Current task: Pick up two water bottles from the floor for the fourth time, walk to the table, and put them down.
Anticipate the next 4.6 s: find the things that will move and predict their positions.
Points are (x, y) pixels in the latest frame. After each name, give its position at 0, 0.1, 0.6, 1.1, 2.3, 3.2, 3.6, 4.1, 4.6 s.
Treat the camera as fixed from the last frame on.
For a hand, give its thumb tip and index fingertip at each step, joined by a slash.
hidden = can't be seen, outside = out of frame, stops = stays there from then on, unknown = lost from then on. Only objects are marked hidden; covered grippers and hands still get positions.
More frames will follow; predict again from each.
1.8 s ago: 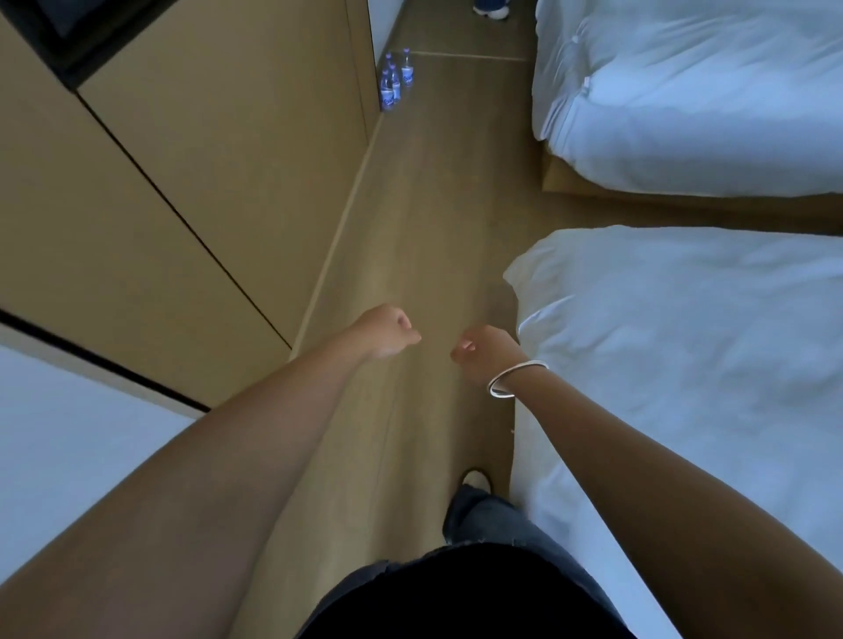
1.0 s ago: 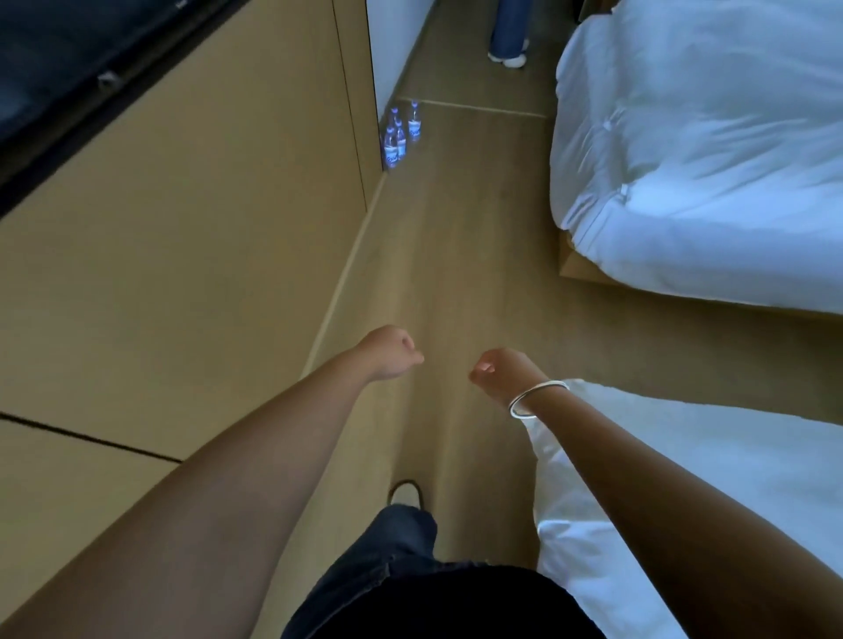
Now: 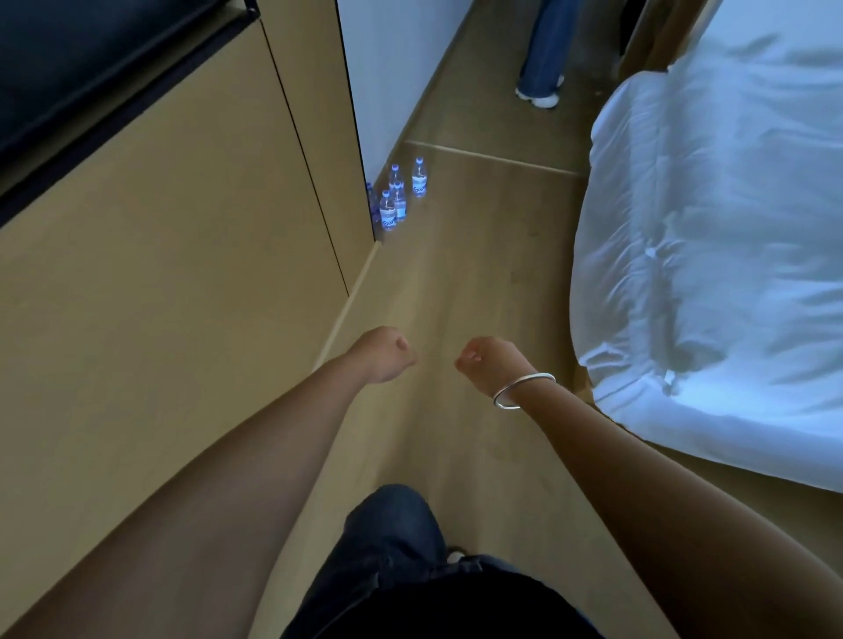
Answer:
clear water bottle with blue cap: (387, 211) (387, 211) (387, 211) (387, 211) (387, 211) (387, 212) (389, 212) (418, 189) (423, 123)
clear water bottle with blue cap: (399, 202) (399, 202) (399, 202) (399, 202) (399, 202) (398, 201) (405, 203) (432, 173) (425, 105)
left hand: (414, 356)/(410, 357) (412, 323)/(410, 324) (401, 181)/(397, 181) (440, 118)/(439, 115) (414, 137)/(406, 144) (394, 204)/(380, 211) (394, 202)/(384, 209) (421, 178)/(408, 186) (426, 106)/(410, 119)
right hand: (463, 360)/(463, 368) (459, 326)/(460, 332) (443, 191)/(442, 201) (475, 120)/(478, 127) (431, 129)/(438, 132) (399, 198)/(396, 194) (403, 200)/(400, 199) (430, 166)/(421, 168) (432, 94)/(411, 96)

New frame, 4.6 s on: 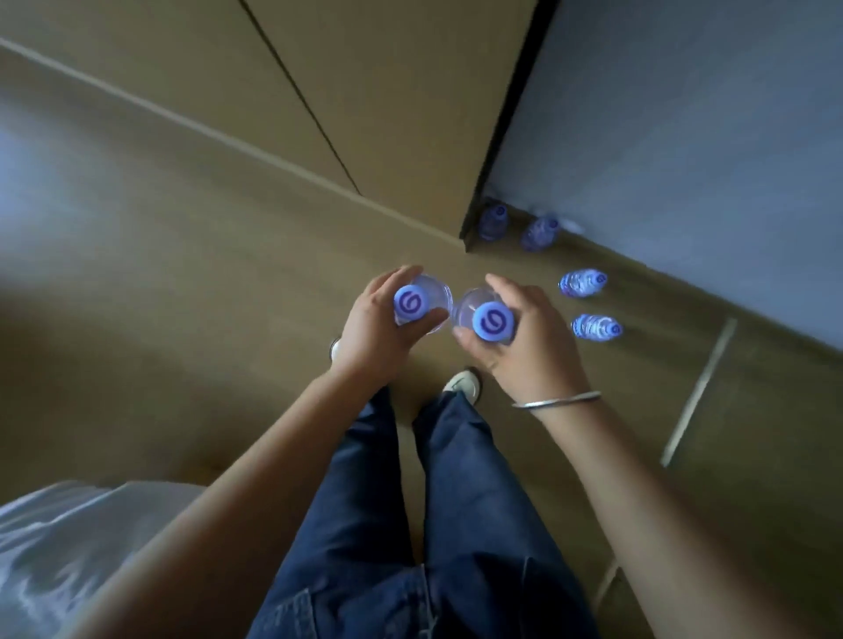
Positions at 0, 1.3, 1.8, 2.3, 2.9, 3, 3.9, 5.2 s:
clear water bottle with blue cap: (421, 302) outside outside outside outside outside outside outside
clear water bottle with blue cap: (483, 316) outside outside outside outside outside outside outside
left hand: (440, 312)/(418, 268) outside outside outside outside outside outside outside
right hand: (454, 330)/(486, 275) outside outside outside outside outside outside outside

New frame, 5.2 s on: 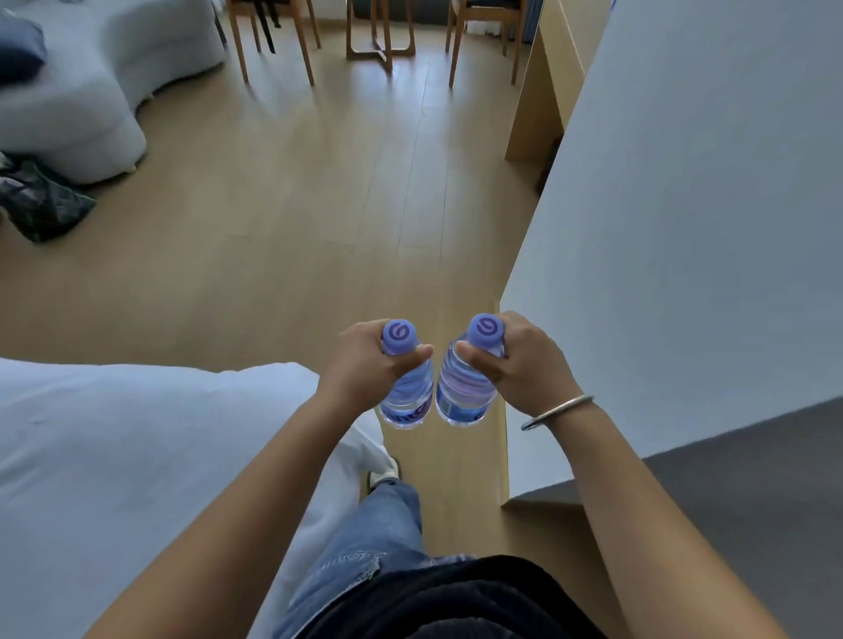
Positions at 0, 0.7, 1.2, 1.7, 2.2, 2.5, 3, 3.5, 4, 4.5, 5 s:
clear water bottle with blue cap: (404, 375) (413, 154) (457, 53) (480, 3) outside outside outside outside outside outside outside
clear water bottle with blue cap: (470, 372) (456, 163) (488, 75) (506, 12) outside outside outside outside outside outside outside
left hand: (428, 347)/(410, 355) (431, 132)/(416, 144) (472, 42)/(463, 42) outside outside outside outside outside outside outside outside
right hand: (456, 337)/(471, 333) (447, 120)/(459, 134) (482, 37)/(491, 53) outside outside outside outside outside outside outside outside

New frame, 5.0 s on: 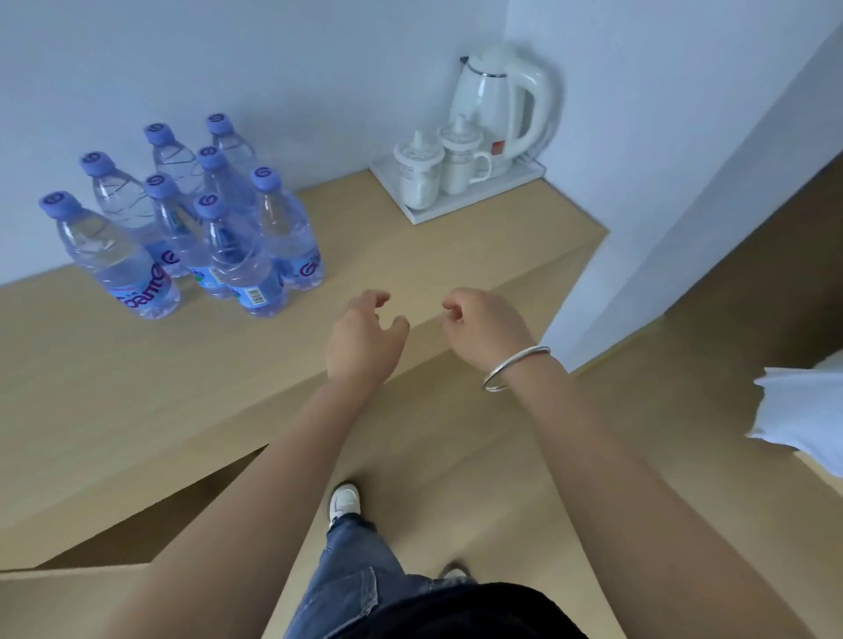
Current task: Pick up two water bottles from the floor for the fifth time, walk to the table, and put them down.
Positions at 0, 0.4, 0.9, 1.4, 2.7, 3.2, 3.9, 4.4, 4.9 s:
left hand: (399, 312)/(383, 290) (624, 318)/(613, 296) (801, 275)/(791, 266) outside outside outside outside outside outside
right hand: (446, 310)/(442, 303) (700, 339)/(687, 334) outside outside outside outside outside outside outside

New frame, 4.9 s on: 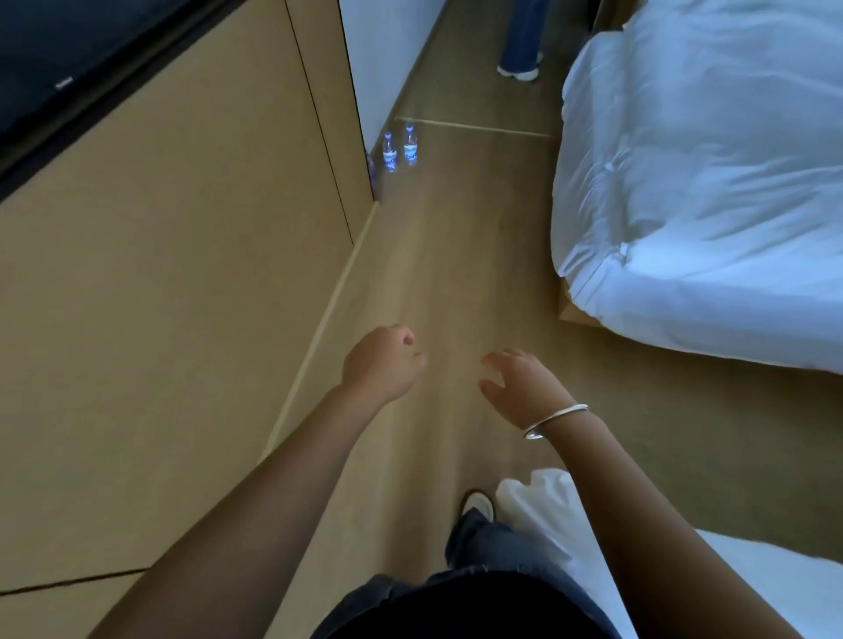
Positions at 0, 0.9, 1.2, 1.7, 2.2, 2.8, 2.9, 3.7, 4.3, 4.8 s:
clear water bottle with blue cap: (390, 153) (390, 153) (390, 153) (390, 153) (390, 153) (390, 153) (390, 153) (389, 153) (398, 141) (395, 93)
clear water bottle with blue cap: (411, 145) (411, 145) (411, 145) (411, 145) (411, 145) (411, 145) (411, 145) (410, 146) (409, 136) (401, 80)
left hand: (419, 350)/(410, 334) (410, 119)/(402, 121) (414, 90)/(408, 93) (430, 37)/(422, 43) (421, 23)/(416, 29) (405, 62)/(399, 68) (405, 75)/(398, 81) (397, 149)/(390, 151) (403, 135)/(396, 138) (400, 82)/(388, 90)
right hand: (481, 377)/(480, 356) (445, 133)/(447, 132) (447, 100)/(448, 101) (462, 46)/(460, 49) (445, 23)/(443, 28) (423, 50)/(422, 55) (421, 64)/(421, 70) (406, 145)/(410, 138) (407, 131)/(404, 130) (403, 73)/(391, 72)

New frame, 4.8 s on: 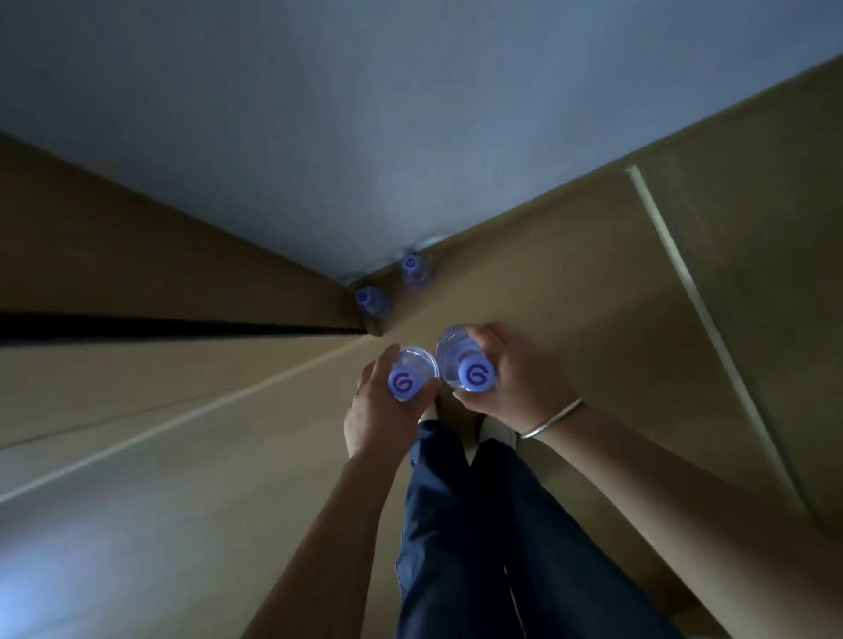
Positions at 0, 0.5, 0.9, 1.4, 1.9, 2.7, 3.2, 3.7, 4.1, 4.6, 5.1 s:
clear water bottle with blue cap: (411, 374) outside outside outside outside outside outside outside outside outside outside
clear water bottle with blue cap: (465, 361) outside outside outside outside outside outside outside outside outside outside
left hand: (437, 379)/(407, 347) outside outside unknown
right hand: (452, 386)/(459, 321) outside outside unknown

